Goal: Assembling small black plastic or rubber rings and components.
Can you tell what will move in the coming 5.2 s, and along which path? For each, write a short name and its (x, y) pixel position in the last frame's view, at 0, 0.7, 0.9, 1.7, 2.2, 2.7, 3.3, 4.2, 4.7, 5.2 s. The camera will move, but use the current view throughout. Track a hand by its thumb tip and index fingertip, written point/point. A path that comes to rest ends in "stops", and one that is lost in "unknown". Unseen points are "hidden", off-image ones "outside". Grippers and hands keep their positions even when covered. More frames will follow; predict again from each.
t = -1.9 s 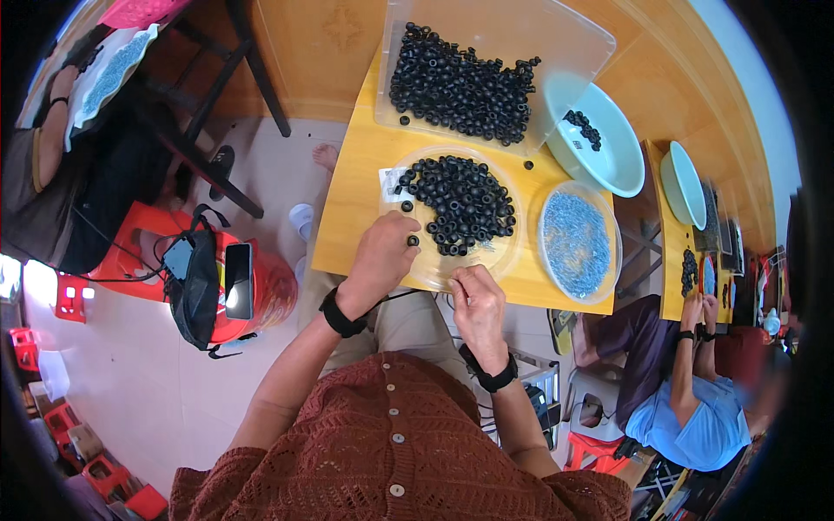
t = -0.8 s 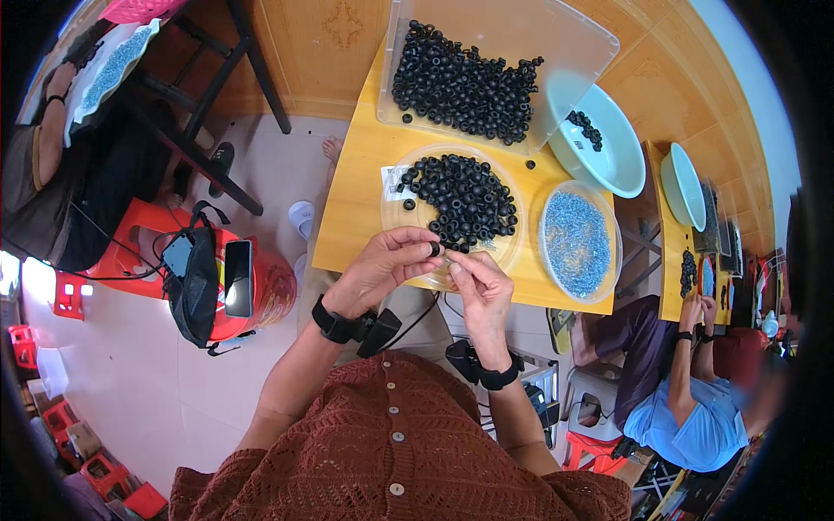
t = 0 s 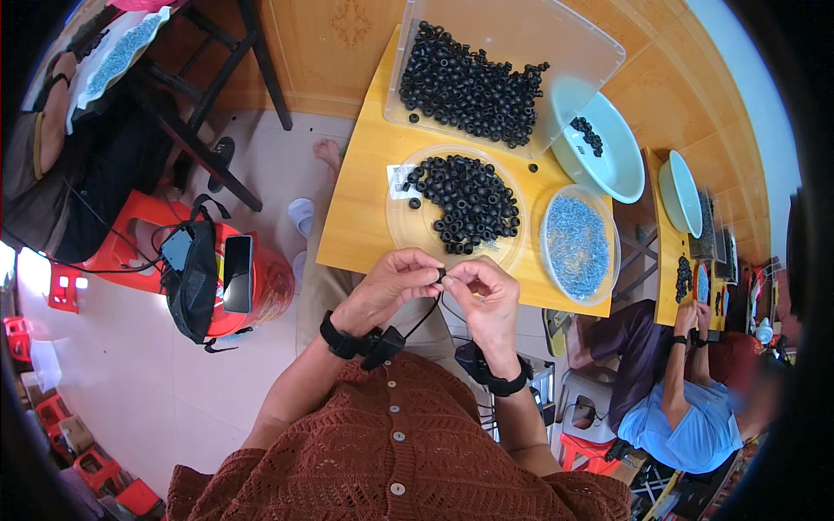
black plastic ring: (440, 274) (397, 269) (391, 268) (393, 271) (402, 257) (440, 257) (441, 260) (443, 270) (448, 258) (445, 266)
small black cap: hidden hidden hidden hidden (438, 222) (445, 235) (453, 252) hidden hidden (450, 266)
left hand: (431, 272)/(439, 267) (388, 267)/(394, 261) (381, 266)/(387, 261) (381, 270)/(389, 261) (388, 255)/(399, 248) (429, 254)/(437, 245) (429, 257)/(438, 250) (436, 271)/(442, 263) stops
right hand: (448, 281)/(449, 277) (420, 190)/(415, 188) (423, 191)/(419, 188) (414, 187)/(419, 188) (449, 217)/(433, 216) (450, 251)/(442, 239) (461, 259)/(454, 244) (463, 271)/(453, 259) stops

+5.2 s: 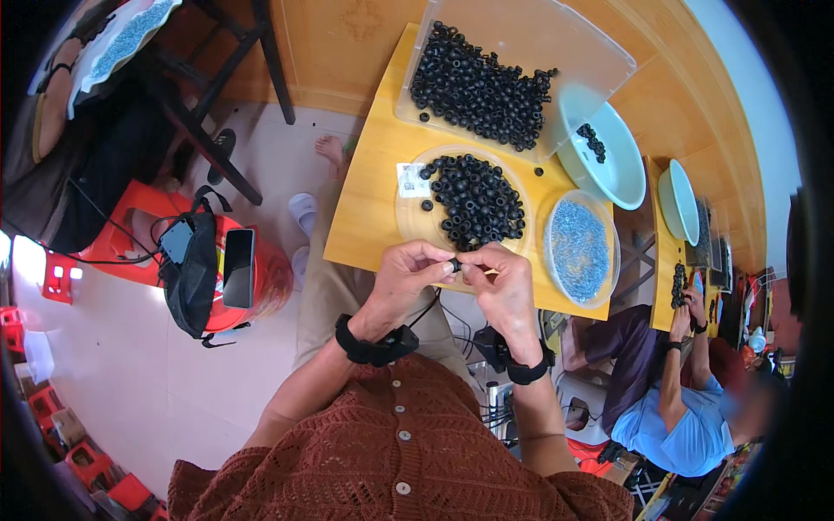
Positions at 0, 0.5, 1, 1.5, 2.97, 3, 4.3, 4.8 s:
black plastic ring: (453, 266) (452, 258) (446, 255) (445, 259) (437, 295) (435, 297) (589, 195) hidden
left hand: (449, 267)/(451, 259) (447, 262)/(448, 255) (440, 260)/(439, 253) (440, 262)/(440, 255) (446, 277)/(449, 259) (447, 274)/(449, 255) (413, 251)/(420, 254) (412, 258)/(419, 261)
right hand: (471, 267)/(462, 258) (466, 258)/(457, 254) (455, 260)/(453, 250) (453, 266)/(450, 255) (436, 309)/(432, 292) (433, 307)/(432, 290) (580, 201)/(584, 187) (505, 238)/(504, 229)

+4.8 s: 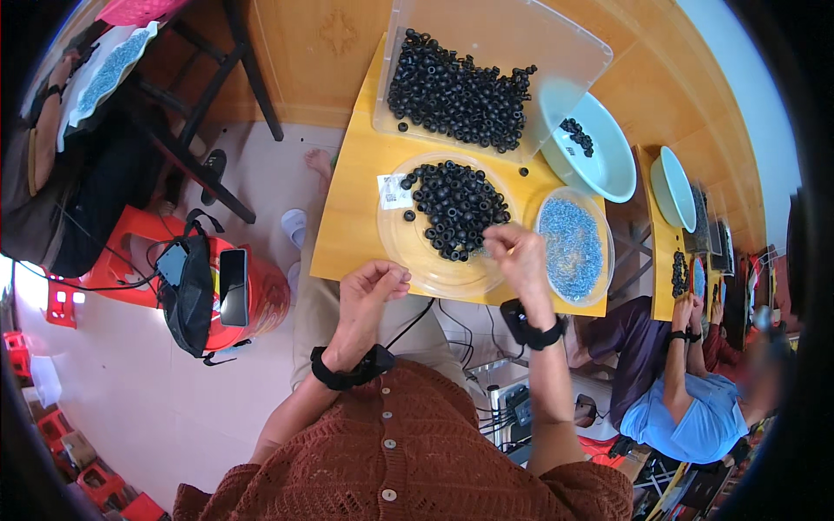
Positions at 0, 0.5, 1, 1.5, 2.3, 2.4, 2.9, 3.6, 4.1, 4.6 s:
black plastic ring: hidden (463, 256) (426, 291) (411, 293) (408, 291) (410, 291) (410, 290) (409, 289) (423, 290) (418, 289)
left hand: (396, 270)/(403, 272) (399, 276)/(405, 277) (419, 281)/(432, 277) (403, 283)/(414, 280) stops
right hand: (491, 242)/(489, 233) (466, 267)/(466, 252) (428, 300)/(427, 280) (470, 271)/(479, 267) (473, 271)/(473, 267) (475, 271)/(476, 266) (477, 270)/(476, 263) (474, 271)/(474, 265) (438, 294)/(433, 285) (434, 303)/(432, 292)

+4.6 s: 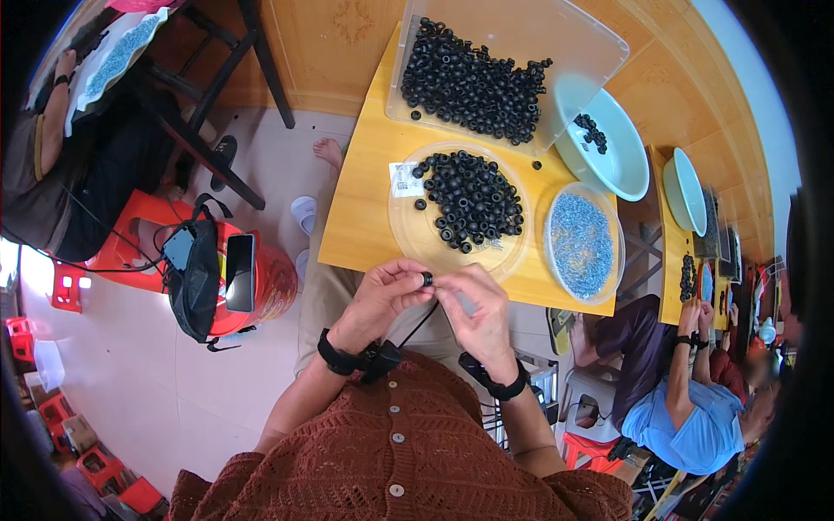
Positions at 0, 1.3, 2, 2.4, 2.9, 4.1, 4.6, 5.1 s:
black plastic ring: (427, 279) (413, 272) (413, 269) (417, 272) (415, 275) (425, 265) stops
small black cap: hidden hidden (454, 251) (433, 271) (428, 272) hidden hidden hidden
right hand: (443, 294)/(442, 282) (472, 236)/(472, 228) (461, 251)/(451, 243) (440, 270)/(433, 260) (438, 276)/(436, 266) (445, 273)/(439, 258) (443, 274)/(431, 242) (432, 282)/(439, 254)

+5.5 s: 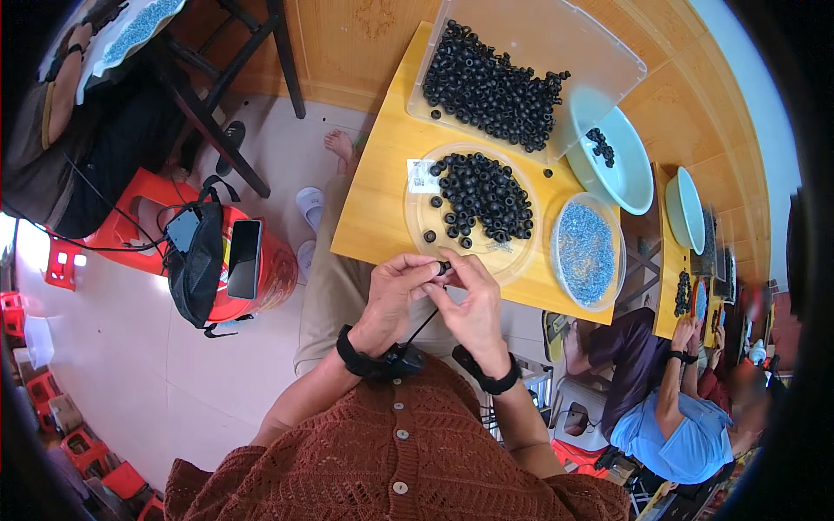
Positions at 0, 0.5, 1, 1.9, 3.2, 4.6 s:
black plastic ring: (442, 268) (432, 297) (438, 291) (576, 209) (621, 182) (621, 182)
black plastic ring: (465, 242) (465, 242) (465, 242) (465, 242) (445, 290) (435, 285)
left hand: (433, 266)/(437, 261) (425, 293)/(438, 264) (430, 268)/(440, 261) (427, 265)/(448, 271) (434, 284)/(443, 273) (430, 283)/(439, 274)
right hand: (435, 282)/(442, 257) (432, 309)/(424, 288) (426, 304)/(430, 277) (563, 218)/(570, 204) (446, 294)/(439, 274) (507, 260)/(516, 254)

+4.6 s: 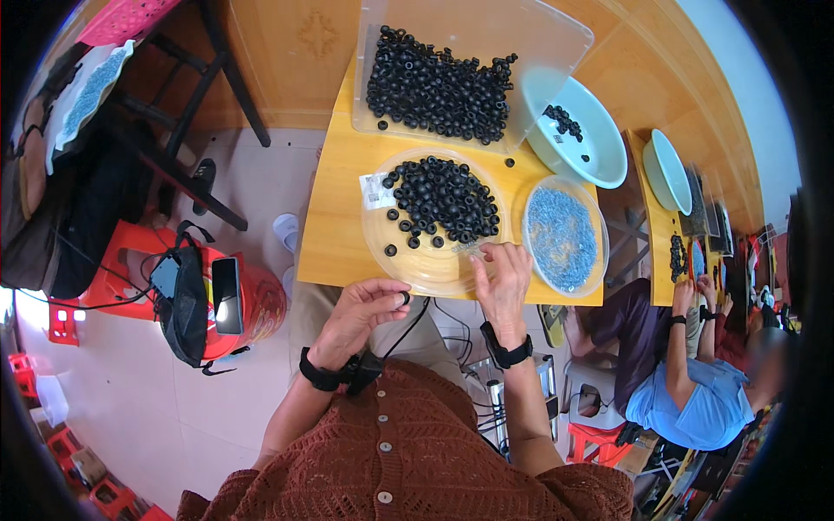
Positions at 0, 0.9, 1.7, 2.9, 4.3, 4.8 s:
black plastic ring: (404, 298) (402, 295) (398, 289) (398, 286) stops
left hand: (398, 297)/(406, 287) (394, 294)/(403, 285) (388, 288)/(399, 278) (388, 286)/(395, 277) stops
right hand: (477, 260)/(485, 253) (452, 273)/(454, 271) (440, 284)/(441, 282) (446, 237)/(439, 213) (426, 222)/(425, 216) (423, 253)/(414, 246)

